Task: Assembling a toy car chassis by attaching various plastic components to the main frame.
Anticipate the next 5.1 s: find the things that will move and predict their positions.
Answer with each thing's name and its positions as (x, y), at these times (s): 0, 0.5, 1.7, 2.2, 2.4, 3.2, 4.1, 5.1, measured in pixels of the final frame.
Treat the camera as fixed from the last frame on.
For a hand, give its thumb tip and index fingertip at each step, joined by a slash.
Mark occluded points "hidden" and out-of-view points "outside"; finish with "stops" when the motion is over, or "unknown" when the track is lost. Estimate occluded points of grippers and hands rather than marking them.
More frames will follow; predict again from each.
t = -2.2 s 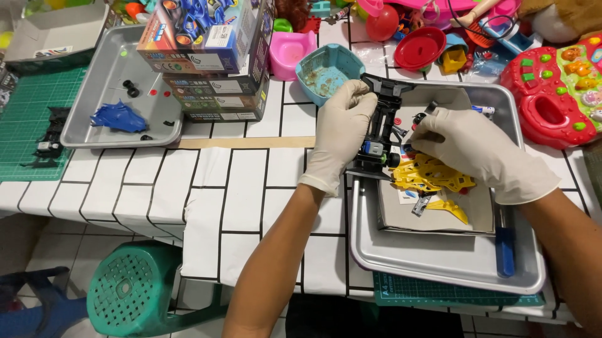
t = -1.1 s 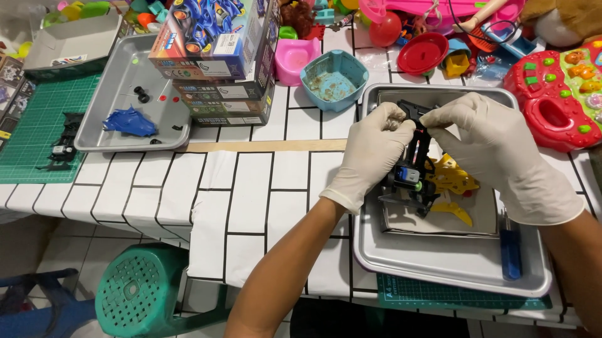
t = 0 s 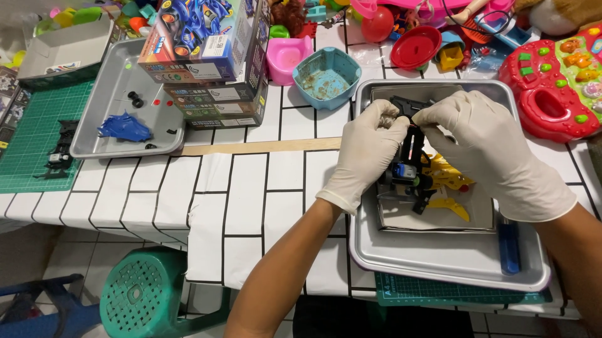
black toy car chassis: (408, 152) (409, 150) (411, 148) (414, 149) (415, 149) (423, 141) (373, 106) (361, 100)
yellow car body shell: (445, 173) (445, 173) (445, 173) (445, 173) (445, 173) (445, 173) (445, 173) (419, 120)
left hand: (402, 122)/(401, 121) (401, 119)/(399, 119) (408, 119)/(403, 115) (411, 119)/(405, 118) (412, 121)/(407, 119) (416, 112)/(416, 112) (362, 96)/(353, 76) (346, 91)/(336, 71)
right hand: (427, 120)/(421, 117) (436, 110)/(434, 100) (427, 124)/(424, 86) (429, 120)/(420, 92) (426, 122)/(418, 95) (435, 110)/(427, 93) (455, 130)/(446, 117) (436, 117)/(430, 92)

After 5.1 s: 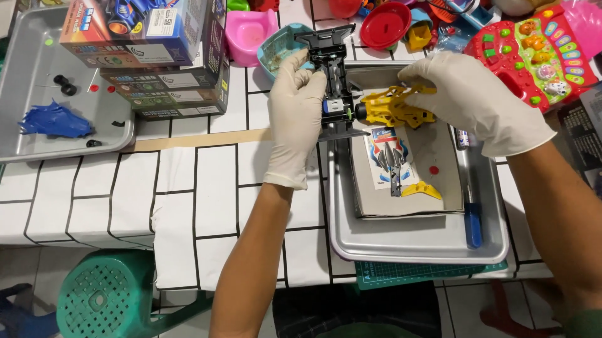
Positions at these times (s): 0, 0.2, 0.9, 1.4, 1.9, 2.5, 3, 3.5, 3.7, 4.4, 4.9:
black toy car chassis: (335, 84) (337, 86) (351, 95) (355, 105) (369, 115) (364, 117) (372, 116) (376, 121) (375, 120) (374, 120) (370, 118)
small black plastic gear cover: (395, 182) (395, 182) (394, 179) (411, 122) (381, 83) (411, 46) (379, 77) (369, 85) (367, 85) (366, 83) (368, 79)
left hand: (319, 75)/(306, 52) (323, 76)/(310, 52) (340, 84)/(334, 57) (348, 90)/(336, 67) (372, 90)/(373, 92) (359, 95)/(370, 67) (358, 107)/(365, 49) (364, 109)/(371, 57) (362, 107)/(371, 56) (360, 105)/(368, 58) (356, 91)/(363, 56)
right hand: (409, 101)/(402, 74) (423, 116)/(414, 105) (401, 180)/(384, 166) (423, 132)/(421, 115) (389, 96)/(386, 80) (410, 58)/(403, 38) (387, 89)/(373, 62) (374, 91)/(376, 82) (379, 89)/(376, 80) (381, 88)/(379, 79) (383, 84)/(376, 71)

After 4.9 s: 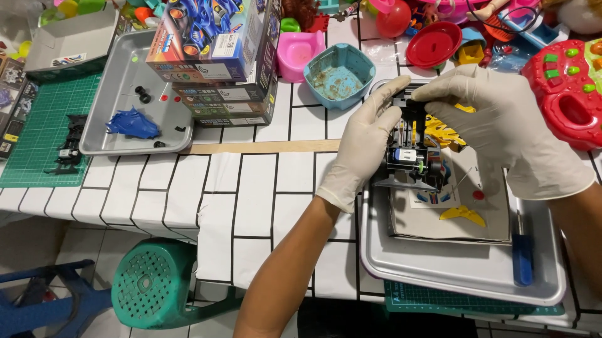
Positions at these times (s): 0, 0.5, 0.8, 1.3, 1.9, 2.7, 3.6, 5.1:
left hand: (398, 111)/(407, 78) (394, 107)/(404, 83) (392, 106)/(400, 78) (399, 110)/(410, 85) (401, 101)/(402, 98) (403, 109)/(399, 124) (410, 108)/(393, 125) (391, 107)/(395, 90)
right hand: (426, 105)/(419, 93) (416, 109)/(410, 104) (420, 104)/(439, 59) (424, 109)/(418, 92) (432, 104)/(430, 81) (425, 110)/(428, 94) (427, 112)/(418, 89) (466, 182)/(462, 176)

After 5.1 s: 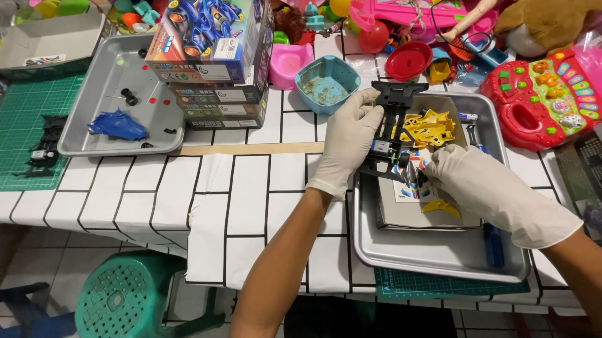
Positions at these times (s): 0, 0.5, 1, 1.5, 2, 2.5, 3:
black toy car chassis: (389, 130) (388, 129) (397, 138) (401, 136) (405, 131) (412, 137) (415, 137)
left hand: (379, 110)/(381, 96) (380, 109)/(383, 96) (389, 116)/(392, 102) (392, 116)/(393, 99) (392, 113)/(390, 102) (401, 121)/(397, 105) (403, 123)/(400, 104)
right hand: (442, 180)/(439, 175) (452, 132)/(448, 120) (443, 111)/(446, 102) (441, 110)/(443, 107) (443, 111)/(445, 100) (439, 111)/(442, 101) (438, 114)/(441, 108)

